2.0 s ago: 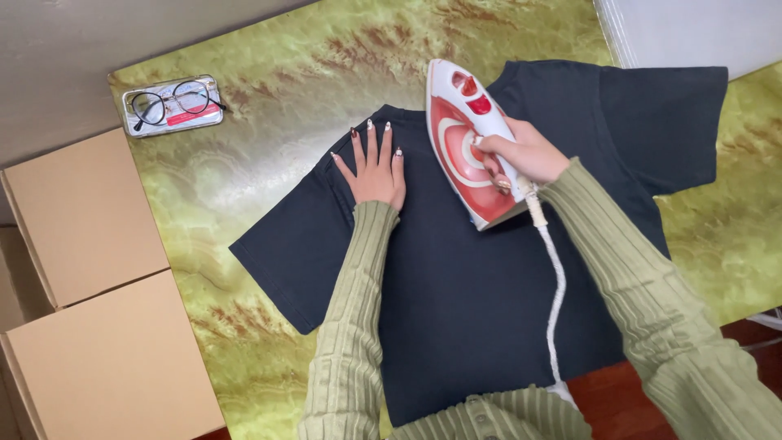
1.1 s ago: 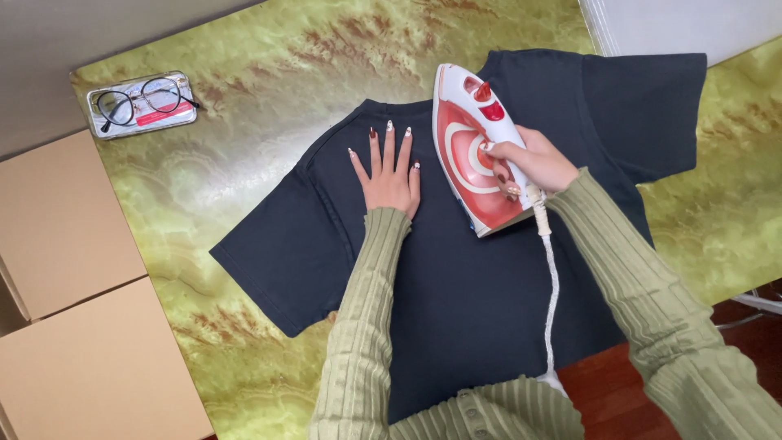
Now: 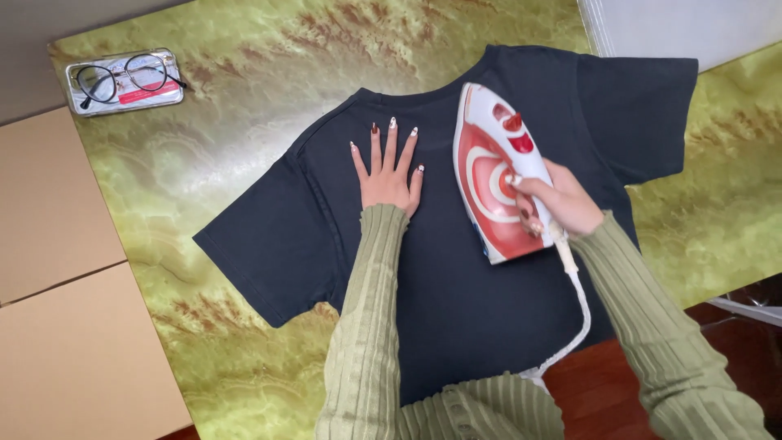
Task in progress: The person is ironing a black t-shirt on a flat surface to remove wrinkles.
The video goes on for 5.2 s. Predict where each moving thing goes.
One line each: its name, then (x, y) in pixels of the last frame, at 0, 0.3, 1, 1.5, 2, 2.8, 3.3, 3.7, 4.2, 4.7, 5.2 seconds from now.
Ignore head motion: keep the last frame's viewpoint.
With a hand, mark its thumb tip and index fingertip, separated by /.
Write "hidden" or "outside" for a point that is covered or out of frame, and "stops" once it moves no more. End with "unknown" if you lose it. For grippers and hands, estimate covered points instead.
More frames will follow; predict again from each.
red and white steam iron: (502, 175) (513, 219) (530, 172) (541, 217) (529, 239) (361, 224) (439, 213) (436, 266) (455, 308) (452, 293) (459, 377)
left hand: (422, 167)/(417, 130) (433, 173)/(417, 130) (434, 175)/(416, 130) (434, 174)/(417, 131) (354, 163)/(340, 128) (293, 218)/(276, 188) (315, 233)/(308, 201) (318, 231)/(308, 200) (323, 252)/(319, 219) (332, 266)/(331, 236) (333, 260)/(331, 231)
right hand: (515, 183)/(512, 181) (529, 231)/(526, 230) (543, 173)/(543, 179) (561, 226)/(561, 234) (551, 261)/(546, 252) (369, 239)/(369, 230) (457, 221)/(461, 217) (461, 286)/(458, 276) (485, 329)/(470, 315) (474, 307)/(468, 298) (494, 424)/(478, 405)

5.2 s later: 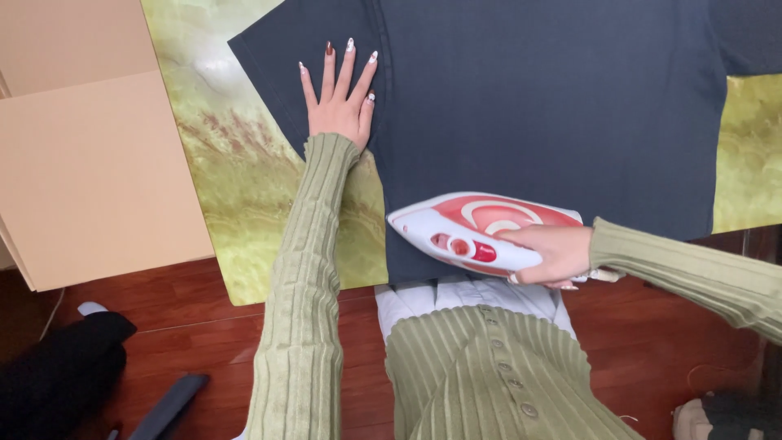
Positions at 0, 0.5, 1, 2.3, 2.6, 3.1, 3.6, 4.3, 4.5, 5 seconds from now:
red and white steam iron: (486, 235) (489, 267) (539, 216) (664, 182) (686, 175) (625, 236) (705, 210) (605, 242) (652, 247) (687, 248)
left hand: (371, 93)/(375, 56) (375, 100)/(364, 58) (463, 194)/(467, 159) (558, 212)/(573, 179) (553, 208)/(565, 173) (558, 210)/(543, 166) (568, 210)/(579, 175) (561, 230)/(565, 187) (572, 245)/(591, 209) (572, 231)/(574, 188)
right hand: (516, 279)/(500, 265) (510, 317)/(497, 300) (545, 247)/(544, 243) (670, 194)/(665, 196) (693, 178)/(690, 183) (623, 262)/(625, 270) (719, 214)/(708, 225) (609, 270)/(605, 266) (664, 269)/(658, 269) (678, 271)/(688, 281)

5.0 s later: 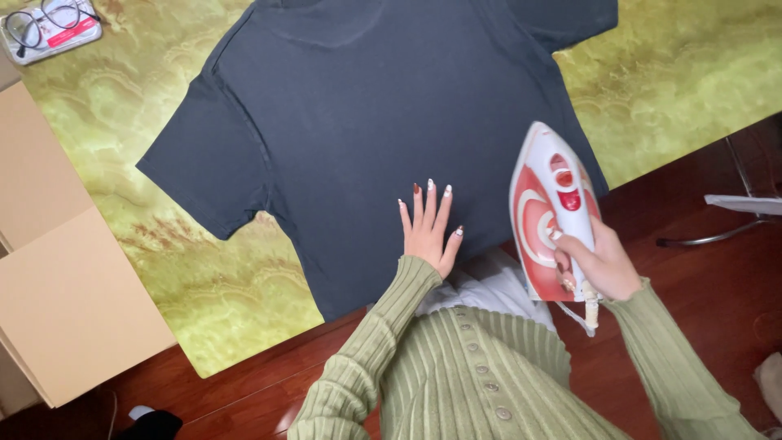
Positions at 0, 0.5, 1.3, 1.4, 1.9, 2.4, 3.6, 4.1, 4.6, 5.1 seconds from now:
red and white steam iron: (555, 215) (434, 232) (511, 166) (474, 188) (413, 176) (509, 85) (456, 56) (453, 66) (449, 10) (447, 46)
left hand: (459, 229)/(448, 191) (378, 219)/(350, 185) (397, 206)/(375, 174) (382, 202)/(353, 171) (354, 167)/(326, 142) (363, 159)/(343, 132) (336, 122)/(316, 93) (350, 104)/(331, 71) (369, 78)/(355, 42) unknown
right hand: (554, 239)/(567, 245) (439, 260)/(442, 255) (518, 185)/(521, 185) (486, 210)/(488, 211) (423, 192)/(421, 191) (519, 83)/(540, 97) (466, 53)/(472, 66) (461, 66)/(465, 71) (457, 2)/(459, 8) (457, 48)/(459, 50)

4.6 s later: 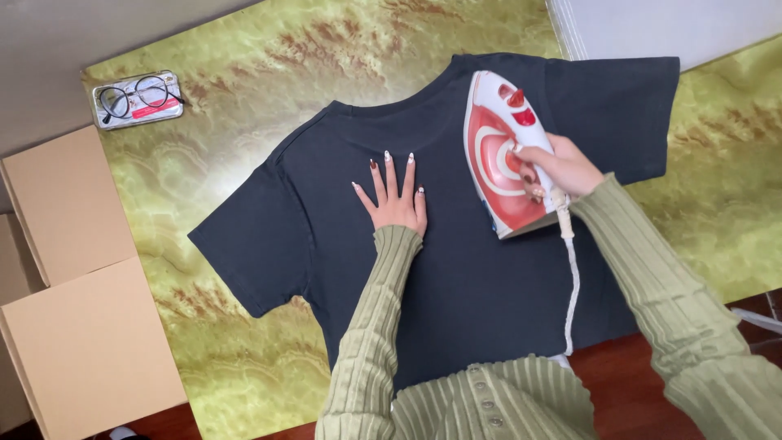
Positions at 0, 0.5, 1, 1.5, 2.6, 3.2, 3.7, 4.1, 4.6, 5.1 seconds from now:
red and white steam iron: (508, 155) (504, 191) (507, 154) (501, 182) (499, 192) (507, 141) (492, 195) (501, 130) (503, 189) (508, 133)
right hand: (517, 152)/(518, 155) (513, 196)/(514, 196) (514, 148)/(515, 152) (505, 181)/(506, 183) (503, 190)/(504, 192) (514, 120)/(514, 127) (499, 199)/(500, 200) (506, 120)/(506, 125) (512, 194)/(511, 193) (512, 122)/(512, 125)

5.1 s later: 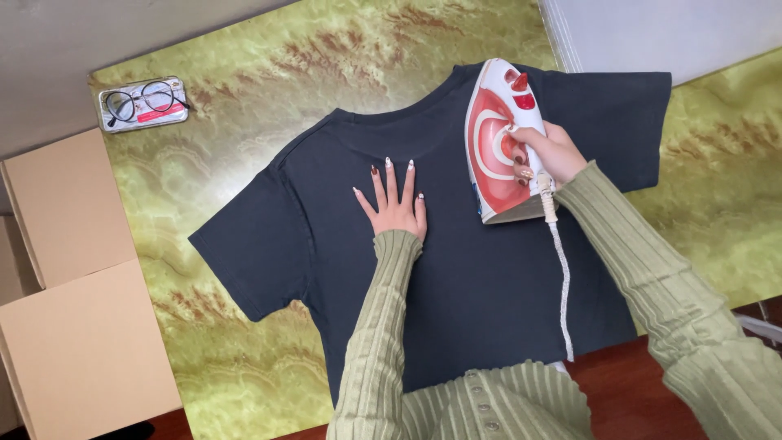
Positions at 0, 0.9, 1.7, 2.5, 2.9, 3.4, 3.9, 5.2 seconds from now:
red and white steam iron: (507, 143) (514, 146) (509, 159) (462, 208) (488, 182) (487, 178) (505, 185) (518, 149)
right hand: (512, 132)/(511, 136) (518, 134)/(517, 139) (517, 149)/(514, 154) (469, 209)/(467, 209) (491, 178)/(492, 181) (494, 174)/(495, 177) (514, 186)/(515, 191) (526, 139)/(526, 146)

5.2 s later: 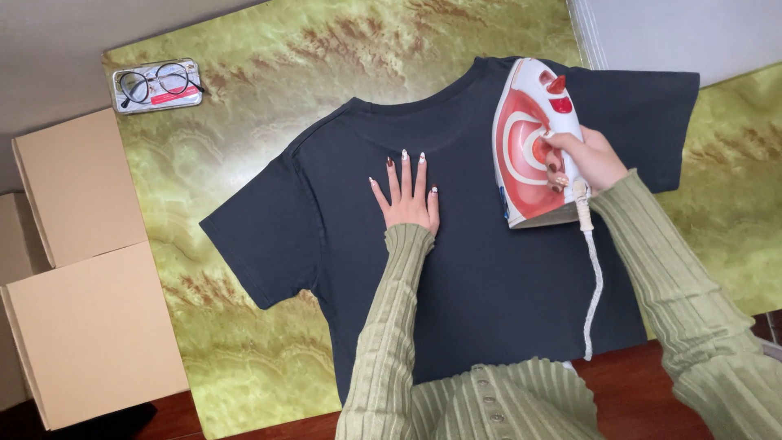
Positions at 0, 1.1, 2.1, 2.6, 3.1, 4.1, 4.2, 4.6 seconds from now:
red and white steam iron: (538, 145) (527, 175) (535, 206) (519, 233) (524, 275) (514, 290) (521, 274) (572, 224)
left hand: (434, 189)/(424, 157) (433, 189)/(423, 158) (432, 188)/(423, 158) (430, 191)/(421, 159) (457, 242)/(448, 208) (450, 237)/(443, 203) (460, 237)/(453, 205) (476, 239)/(464, 209)
right hand: (546, 136)/(546, 143) (534, 169)/(534, 174) (546, 213)/(546, 215) (525, 248)/(526, 246) (529, 288)/(526, 285) (521, 308)/(517, 304) (526, 285)/(523, 281) (585, 219)/(581, 223)

